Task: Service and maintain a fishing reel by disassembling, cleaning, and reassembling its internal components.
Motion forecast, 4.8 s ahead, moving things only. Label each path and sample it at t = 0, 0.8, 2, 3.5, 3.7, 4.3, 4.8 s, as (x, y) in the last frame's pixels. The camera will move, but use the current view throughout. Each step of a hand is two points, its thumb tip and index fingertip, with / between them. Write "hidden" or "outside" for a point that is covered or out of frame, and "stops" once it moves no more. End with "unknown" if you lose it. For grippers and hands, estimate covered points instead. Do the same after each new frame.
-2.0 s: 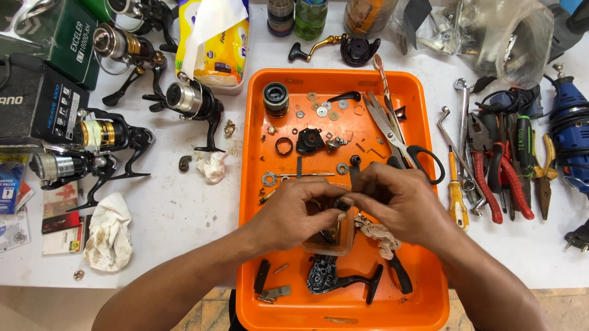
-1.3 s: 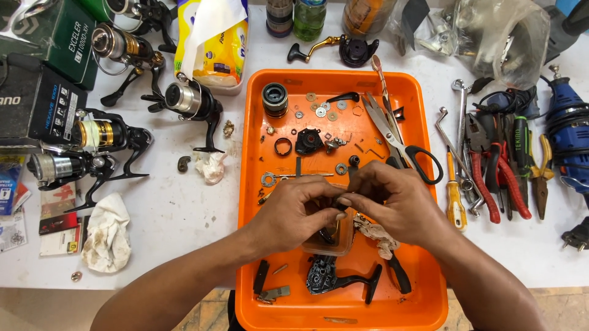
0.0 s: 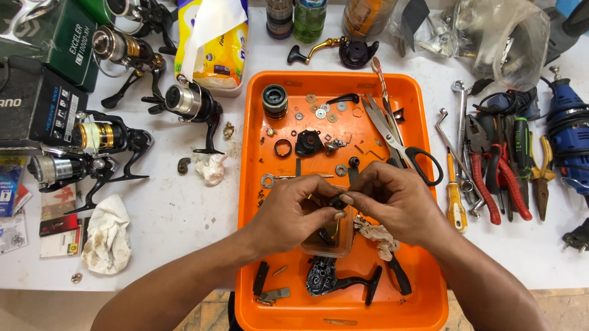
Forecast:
small dark round metal gear: (338, 201) (338, 202) (336, 193) (338, 194) (336, 188) (336, 193) (335, 184)
left hand: (342, 214)/(342, 197) (342, 214)/(342, 197) (335, 202)/(332, 192) (337, 206)/(332, 191) (336, 200)/(332, 186) (335, 204)/(329, 190) (335, 194)/(336, 175)
right hand: (345, 197)/(349, 193) (347, 197)/(352, 194) (351, 194)/(353, 193) (351, 189)/(355, 188) (351, 190)/(351, 186) (350, 193)/(352, 190) (359, 189)/(358, 179)

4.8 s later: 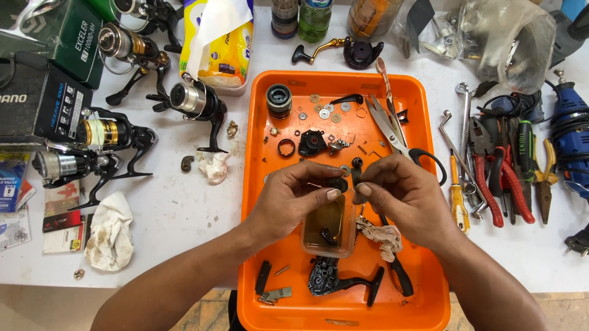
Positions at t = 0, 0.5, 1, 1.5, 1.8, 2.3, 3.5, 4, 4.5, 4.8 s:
small dark round metal gear: (338, 185) (342, 191) (341, 192) (342, 194) (342, 198) (345, 200) (338, 192) (341, 193) (344, 201) (343, 197)
left hand: (338, 194)/(339, 175) (339, 201)/(339, 183) (340, 202)/(337, 187) (339, 205)/(335, 191) (341, 206)/(336, 193) (347, 214)/(340, 198) (339, 202)/(335, 188) (339, 203)/(336, 190) (343, 207)/(343, 196) (343, 205)/(343, 195)
right hand: (362, 190)/(362, 179) (351, 191)/(353, 183) stops

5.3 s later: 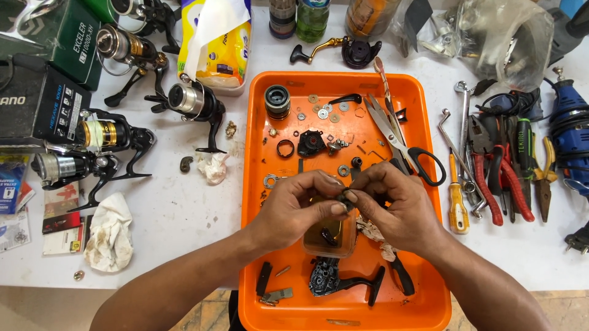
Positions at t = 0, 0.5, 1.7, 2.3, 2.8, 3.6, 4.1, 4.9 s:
left hand: (343, 208)/(343, 197) (341, 211)/(340, 198) (339, 203)/(341, 193) (342, 208)/(345, 198) (343, 208)/(345, 198) (342, 204)/(344, 194) (338, 200)/(341, 186) (340, 202)/(343, 178)
right hand: (347, 191)/(350, 186) (347, 192)/(350, 186) (349, 191)/(351, 185) (347, 192)/(349, 186) (349, 193)/(351, 186) (348, 192)/(351, 186) (368, 187)/(370, 180) (350, 190)/(353, 183)

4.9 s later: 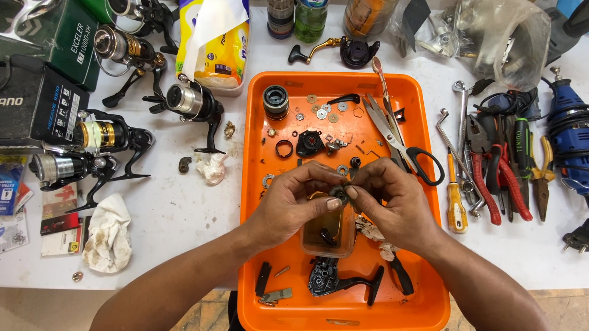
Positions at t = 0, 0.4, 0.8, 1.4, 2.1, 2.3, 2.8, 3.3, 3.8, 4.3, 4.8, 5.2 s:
left hand: (339, 202)/(341, 178) (335, 199)/(334, 178) (339, 203)/(338, 186) (338, 206)/(337, 192) (340, 210)/(339, 194) (337, 207)/(335, 191) (338, 207)/(336, 189) (339, 207)/(337, 175) (341, 210)/(340, 173) (335, 205)/(332, 166) (341, 211)/(339, 168) (336, 203)/(333, 165)
right hand: (348, 189)/(351, 183) (348, 189)/(347, 181) (348, 191)/(347, 181) (348, 195)/(349, 187) (348, 194)/(349, 186) (349, 195)/(349, 187) (348, 195)/(349, 187) (348, 195)/(350, 187) (347, 194)/(349, 186) (361, 191)/(364, 184) (351, 192)/(352, 184) (350, 192)/(351, 184)

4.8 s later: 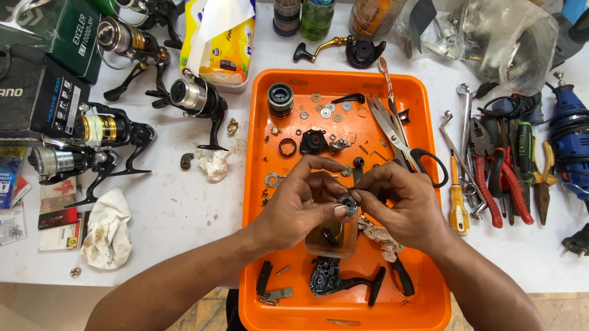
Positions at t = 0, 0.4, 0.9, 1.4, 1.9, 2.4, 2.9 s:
small dark round metal gear: (347, 204) (345, 199) (342, 196) (342, 195) (336, 186) (345, 197) (344, 199)
left hand: (345, 211)/(344, 168) (340, 203)/(338, 165) (337, 200)/(334, 161) (337, 199)/(332, 160) (333, 192)/(325, 156) (343, 206)/(336, 169) (344, 208)/(339, 170)

